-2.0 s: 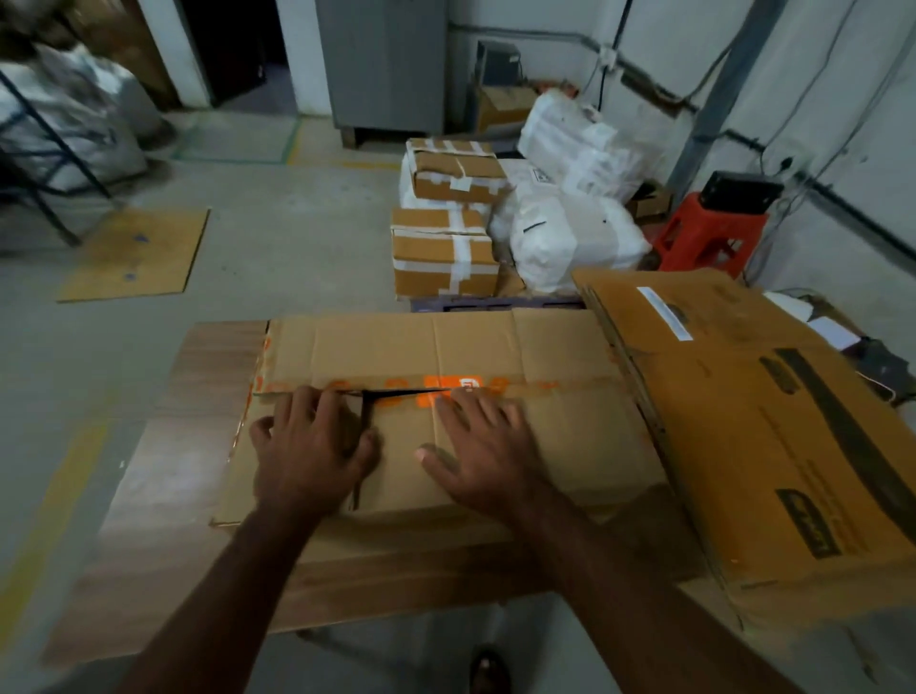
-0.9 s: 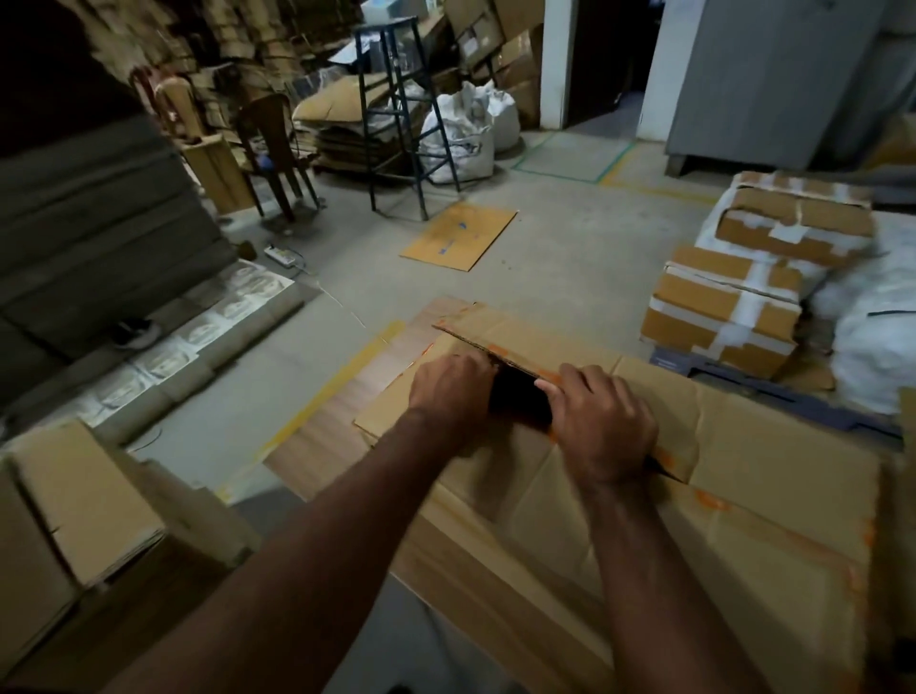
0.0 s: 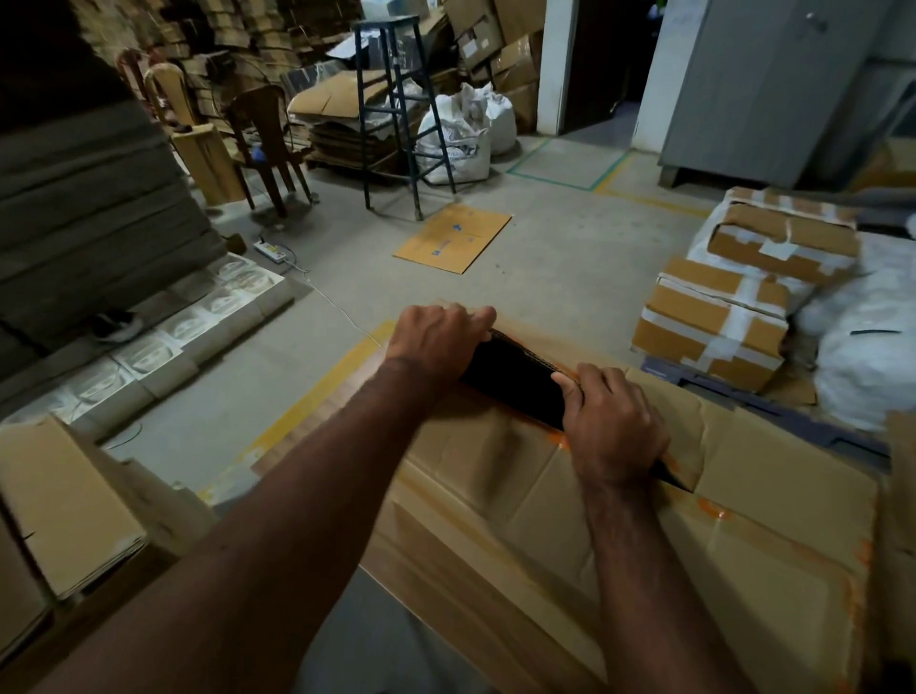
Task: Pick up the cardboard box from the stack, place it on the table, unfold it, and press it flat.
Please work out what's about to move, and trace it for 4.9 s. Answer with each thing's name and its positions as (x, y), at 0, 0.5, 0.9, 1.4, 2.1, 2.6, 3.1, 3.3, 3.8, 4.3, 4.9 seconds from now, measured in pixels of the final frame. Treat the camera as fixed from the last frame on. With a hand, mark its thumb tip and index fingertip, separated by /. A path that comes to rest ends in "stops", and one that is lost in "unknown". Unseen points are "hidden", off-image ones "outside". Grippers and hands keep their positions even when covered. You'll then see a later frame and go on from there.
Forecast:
brown cardboard box with orange tape: (601, 479) (567, 461) (556, 463) (553, 476) (511, 535) (513, 499) (553, 503) (550, 506) (565, 517) (561, 498) (574, 493)
left hand: (490, 325)/(481, 309) (395, 279)/(383, 279) (376, 326)/(373, 336) (428, 345)/(434, 326) (420, 462)/(454, 369) (437, 451)/(456, 370) (442, 441)/(457, 361) (464, 408)/(453, 342) (445, 407)/(418, 349) (442, 424)/(420, 357) (462, 426)/(446, 355)
right hand: (566, 370)/(590, 379) (574, 373)/(593, 380) (531, 414)/(558, 405) (518, 419)/(548, 406) (379, 576)/(468, 520) (552, 519)/(640, 492) (759, 599)/(893, 558) (746, 614)/(885, 571) (580, 488)/(650, 429) (603, 399)/(665, 339) (598, 427)/(662, 355)

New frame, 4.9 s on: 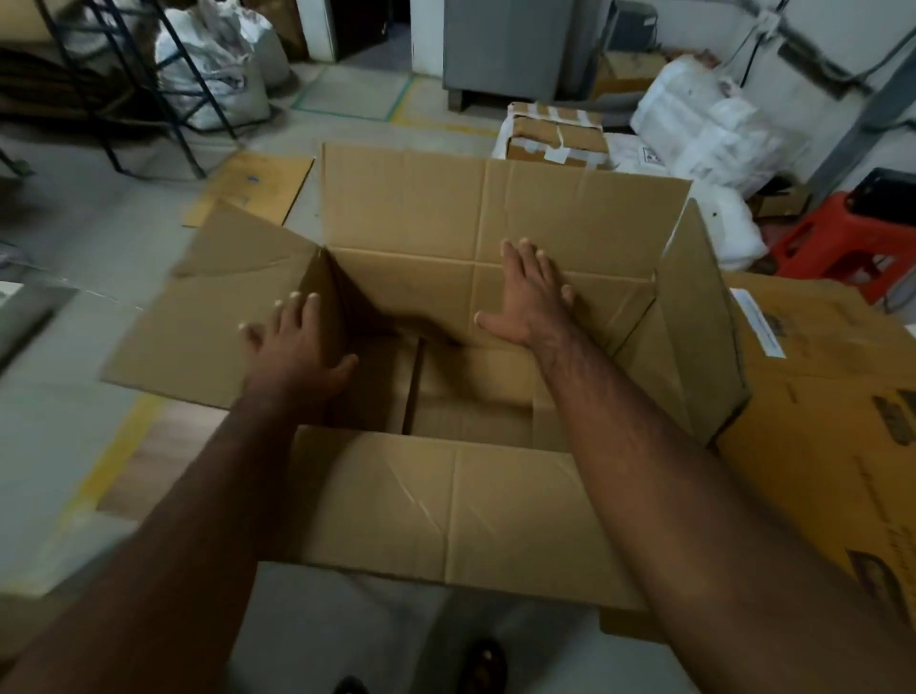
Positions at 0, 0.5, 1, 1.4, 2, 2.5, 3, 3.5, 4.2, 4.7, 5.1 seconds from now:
brown cardboard box with orange tape: (472, 379) (426, 433) (456, 426) (458, 373) (468, 357) (486, 305) (479, 362) (468, 386) (456, 409) (425, 463) (470, 405)
left hand: (353, 357)/(311, 293) (394, 511)/(383, 459) (319, 414)/(212, 323) (335, 413)/(240, 352) (336, 302)/(269, 232) (360, 273)/(308, 216) (381, 276)/(342, 240) (383, 302)/(351, 267) (375, 542)/(412, 408) (367, 371)/(362, 361) (447, 379)/(461, 271)
right hand: (476, 316)/(510, 239) (427, 543)/(462, 459) (631, 432)/(833, 437) (593, 431)/(742, 403) (622, 330)/(737, 271) (619, 299)/(699, 256) (597, 296)/(653, 276) (565, 332)/(611, 306) (456, 553)/(471, 421) (484, 390)/(520, 380) (512, 279)/(568, 223)

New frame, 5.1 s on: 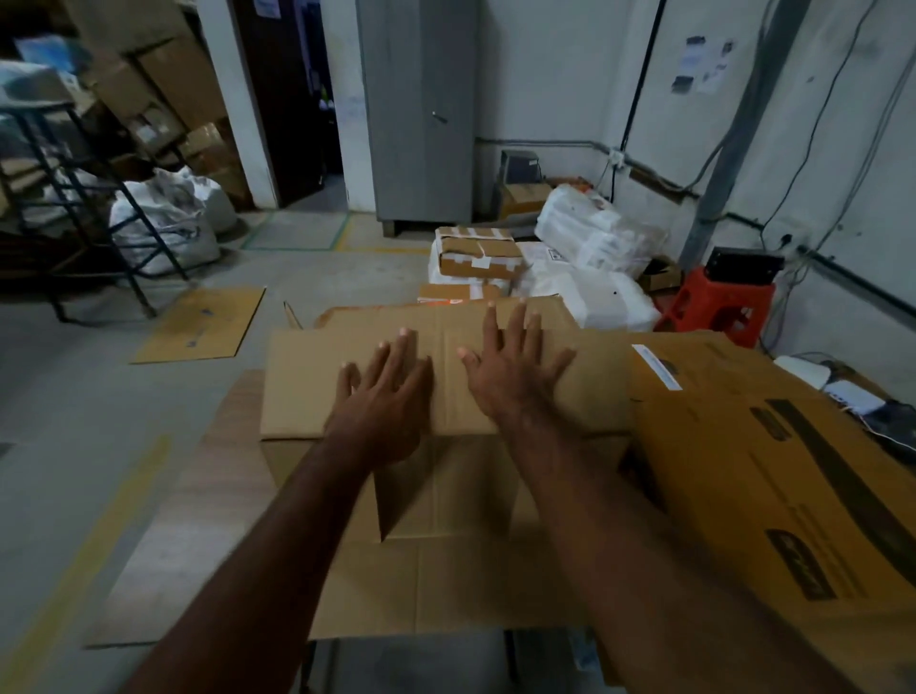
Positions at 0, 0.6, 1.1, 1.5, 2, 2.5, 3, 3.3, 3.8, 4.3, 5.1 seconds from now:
brown cardboard box with orange tape: (447, 444) (448, 432) (462, 443) (452, 432) (456, 434) (391, 433) (342, 511) (331, 515) (318, 451) (365, 438) (413, 448)
left hand: (427, 426)/(427, 346) (434, 445)/(440, 375) (425, 442)/(435, 379) (423, 435)/(433, 374) (338, 494)/(331, 391) (240, 461)/(217, 404) (159, 556)/(149, 531) (155, 562)/(146, 532) (298, 582)/(287, 571) (407, 611)/(385, 546) (371, 588)/(346, 560)
right hand: (462, 348)/(493, 307) (460, 442)/(478, 382) (657, 510)/(665, 451) (483, 382)/(487, 363) (436, 381)/(440, 363) (380, 395)/(393, 364) (286, 553)/(307, 516) (307, 567)/(310, 520) (275, 503)/(319, 472) (446, 506)/(472, 461) (520, 567)/(566, 529)

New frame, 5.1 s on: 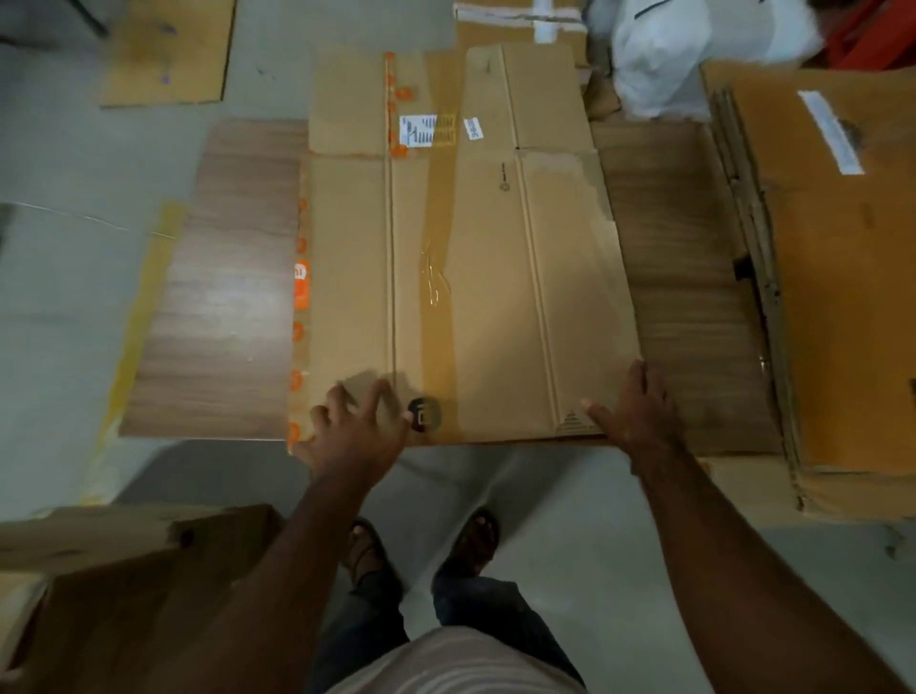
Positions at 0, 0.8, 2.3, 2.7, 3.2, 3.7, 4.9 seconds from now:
brown cardboard box with orange tape: (458, 250) (453, 380) outside outside outside outside hidden
left hand: (409, 416)/(379, 381) (301, 488)/(280, 495) outside outside (830, 393)/(801, 411) (820, 428)/(811, 436) outside
right hand: (583, 399)/(645, 361) (594, 509)/(640, 479) outside outside outside outside outside

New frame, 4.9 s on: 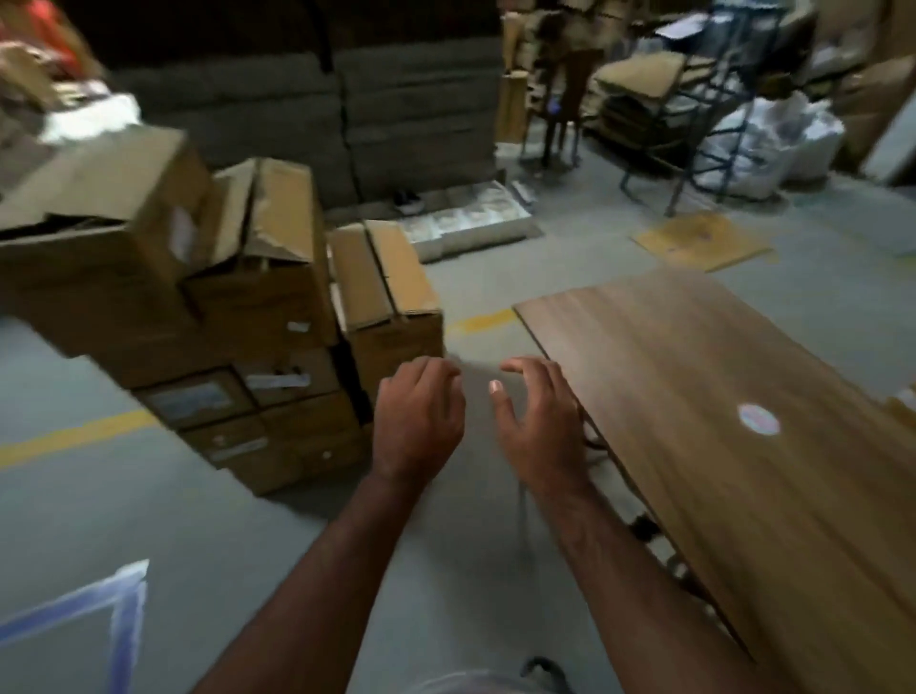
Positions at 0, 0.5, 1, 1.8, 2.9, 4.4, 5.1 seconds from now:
orange-brown boAt cardboard box: (262, 258) (262, 258) (262, 258) (270, 244) (517, 132) (810, 381) (815, 372)
left hand: (454, 380)/(454, 381) (315, 271)/(317, 274) (239, 240)/(218, 241) (210, 243)/(198, 268) (405, 200)/(401, 194) (698, 346)/(696, 333) (649, 378)/(678, 362)
right hand: (500, 383)/(506, 368) (360, 258)/(362, 249) (303, 229)/(313, 217) (279, 252)/(309, 262) (452, 209)/(526, 199) (780, 442)/(818, 468) (660, 342)/(733, 341)

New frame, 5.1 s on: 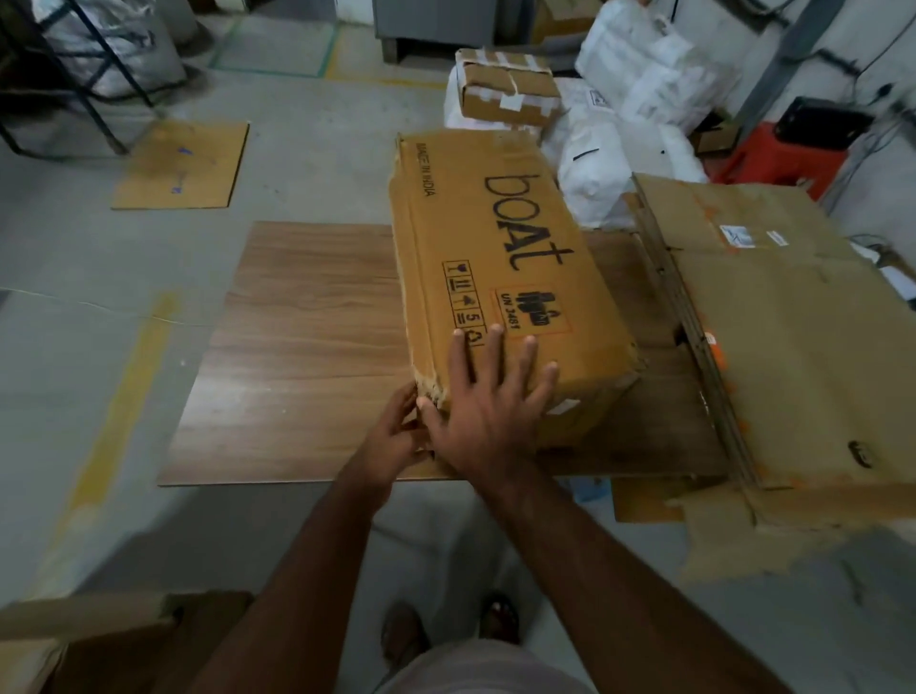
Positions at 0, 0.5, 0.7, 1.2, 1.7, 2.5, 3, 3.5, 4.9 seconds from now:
orange-brown boAt cardboard box: (501, 279) (498, 285) (512, 280) (510, 249) (474, 272) (455, 284) (463, 282) (489, 228) (526, 309)
left hand: (440, 429)/(432, 382) (459, 416)/(416, 371) (457, 417)/(424, 372) (487, 414)/(465, 389) (477, 442)/(467, 415) (333, 419)/(334, 413) (410, 208)/(385, 227) (510, 146)/(454, 165) (429, 305)/(358, 258)
right hand: (419, 400)/(464, 332) (574, 340)/(645, 319) (595, 352)/(598, 358) (532, 317)/(568, 259) (423, 367)/(447, 292) (440, 347)/(465, 291) (518, 232)/(528, 244) (525, 277)/(547, 287) (519, 313)/(538, 266)

